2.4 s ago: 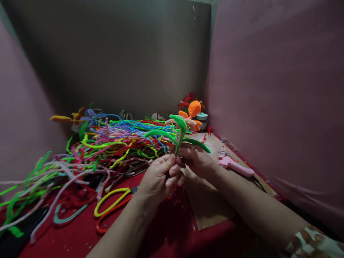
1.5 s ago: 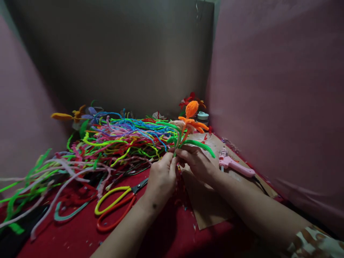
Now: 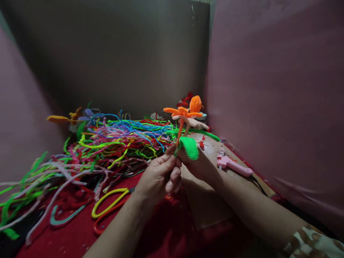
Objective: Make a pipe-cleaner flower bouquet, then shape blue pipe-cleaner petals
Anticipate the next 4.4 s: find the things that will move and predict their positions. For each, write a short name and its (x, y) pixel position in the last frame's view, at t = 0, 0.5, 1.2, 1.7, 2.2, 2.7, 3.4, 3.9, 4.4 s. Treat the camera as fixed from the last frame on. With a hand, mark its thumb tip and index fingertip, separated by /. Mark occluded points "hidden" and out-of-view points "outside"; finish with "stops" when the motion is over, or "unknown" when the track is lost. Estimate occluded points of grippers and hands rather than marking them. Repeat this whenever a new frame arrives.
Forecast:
orange and pale pink pipe-cleaner bouquet: (184, 129) (184, 129) (190, 128) (191, 128) (188, 131) (189, 130) (179, 129) (184, 126) (179, 141)
left hand: (176, 156)/(179, 165) (177, 157)/(181, 168) (180, 160)/(183, 170) (179, 157)/(182, 169) (174, 164)/(176, 167) (177, 158)/(179, 168) (175, 155)/(177, 166) (173, 162)/(175, 169) (174, 157)/(177, 163)
right hand: (177, 152)/(175, 160) (177, 153)/(171, 155) (177, 154)/(173, 159) (178, 149)/(170, 152) (174, 152)/(174, 160) (180, 152)/(167, 153) (175, 152)/(174, 162) (180, 160)/(174, 164) (180, 157)/(180, 164)

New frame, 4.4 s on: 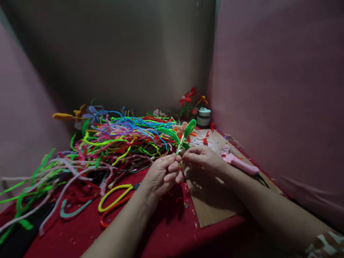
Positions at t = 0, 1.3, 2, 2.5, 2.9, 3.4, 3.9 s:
orange and pale pink pipe-cleaner bouquet: (182, 138) (182, 148) (181, 147) (181, 146) (181, 151) (181, 149) (183, 145)
scissors with yellow and red handles: (120, 200) (129, 201) (169, 204) (152, 199) (141, 195) (130, 192) (130, 192)
left hand: (177, 154)/(181, 160) (131, 203)/(131, 194) (176, 207)/(177, 219) unknown
right hand: (184, 154)/(183, 161) (185, 163)/(184, 169) (185, 163)/(185, 171) (186, 164)/(187, 170) (189, 161)/(187, 167) (190, 152)/(182, 165) (188, 151)/(189, 168)

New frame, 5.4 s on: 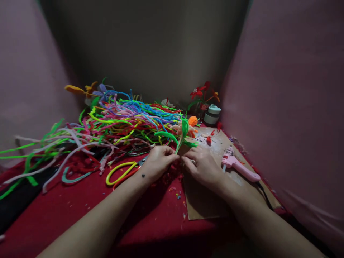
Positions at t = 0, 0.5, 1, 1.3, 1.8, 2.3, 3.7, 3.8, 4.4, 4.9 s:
orange and pale pink pipe-cleaner bouquet: (183, 136) (199, 130) (208, 130) (203, 129) (191, 122) hidden (175, 129) stops
left hand: (180, 157)/(177, 162) (188, 160)/(191, 165) (187, 163)/(186, 171) (188, 168)/(189, 174) (186, 162)/(184, 171) (172, 152)/(174, 151) (172, 137)/(177, 131) (172, 137)/(178, 132) (178, 138)/(179, 133) (176, 137)/(177, 137)
right hand: (182, 158)/(182, 163) (186, 154)/(183, 152) (187, 151)/(186, 151) (187, 153)/(188, 156) (180, 145)/(175, 144) unknown

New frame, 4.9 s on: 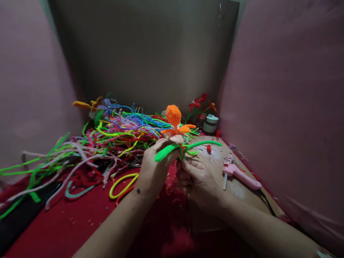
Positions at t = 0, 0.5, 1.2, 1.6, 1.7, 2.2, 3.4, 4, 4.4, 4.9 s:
orange and pale pink pipe-cleaner bouquet: (178, 140) (180, 139) (182, 141) (180, 139) (180, 141) (185, 140) (175, 157) (185, 136) (180, 139) (180, 137)
left hand: (179, 148)/(180, 148) (180, 151)/(181, 154) (183, 159)/(182, 152) (179, 157)/(181, 152) (177, 160)/(180, 150) (172, 145)/(172, 141) (186, 148)/(181, 156) (181, 145)/(182, 146) (187, 150)/(187, 145) unknown
right hand: (183, 159)/(183, 170) (187, 155)/(187, 165) (186, 153)/(189, 166) (185, 156)/(184, 166) (187, 155)/(183, 161) (194, 155)/(189, 162) (186, 173)/(185, 183) (192, 150)/(191, 159) (188, 152)/(188, 160) (190, 154)/(190, 163)

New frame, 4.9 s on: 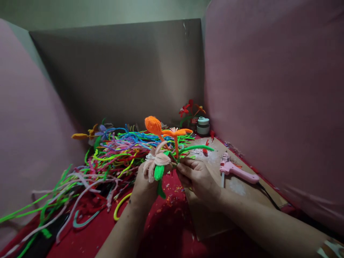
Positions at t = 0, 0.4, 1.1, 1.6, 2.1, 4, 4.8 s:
orange and pale pink pipe-cleaner bouquet: (167, 150) (166, 155) (175, 168) (168, 179) (161, 167) (162, 150) (163, 154)
small roll of green tape: hidden hidden (194, 193) (190, 195) (185, 198) hidden hidden
right hand: (177, 164)/(181, 172) (180, 166)/(177, 167) (173, 165)/(174, 165) (165, 176)/(165, 175) (180, 178)/(173, 173) (160, 175)/(163, 180) (158, 176)/(163, 185)

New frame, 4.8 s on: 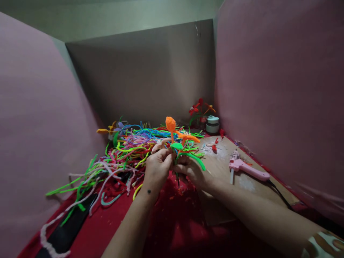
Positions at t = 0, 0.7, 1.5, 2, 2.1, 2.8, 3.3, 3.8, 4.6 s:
left hand: (175, 154)/(176, 157) (174, 155)/(174, 150) unknown
right hand: (172, 166)/(176, 174) (173, 160)/(178, 170) (177, 161)/(183, 165) (174, 162)/(184, 167) (175, 162)/(182, 169) (178, 157)/(177, 154) (180, 152)/(178, 157) (183, 155)/(178, 160) (171, 168)/(168, 166)

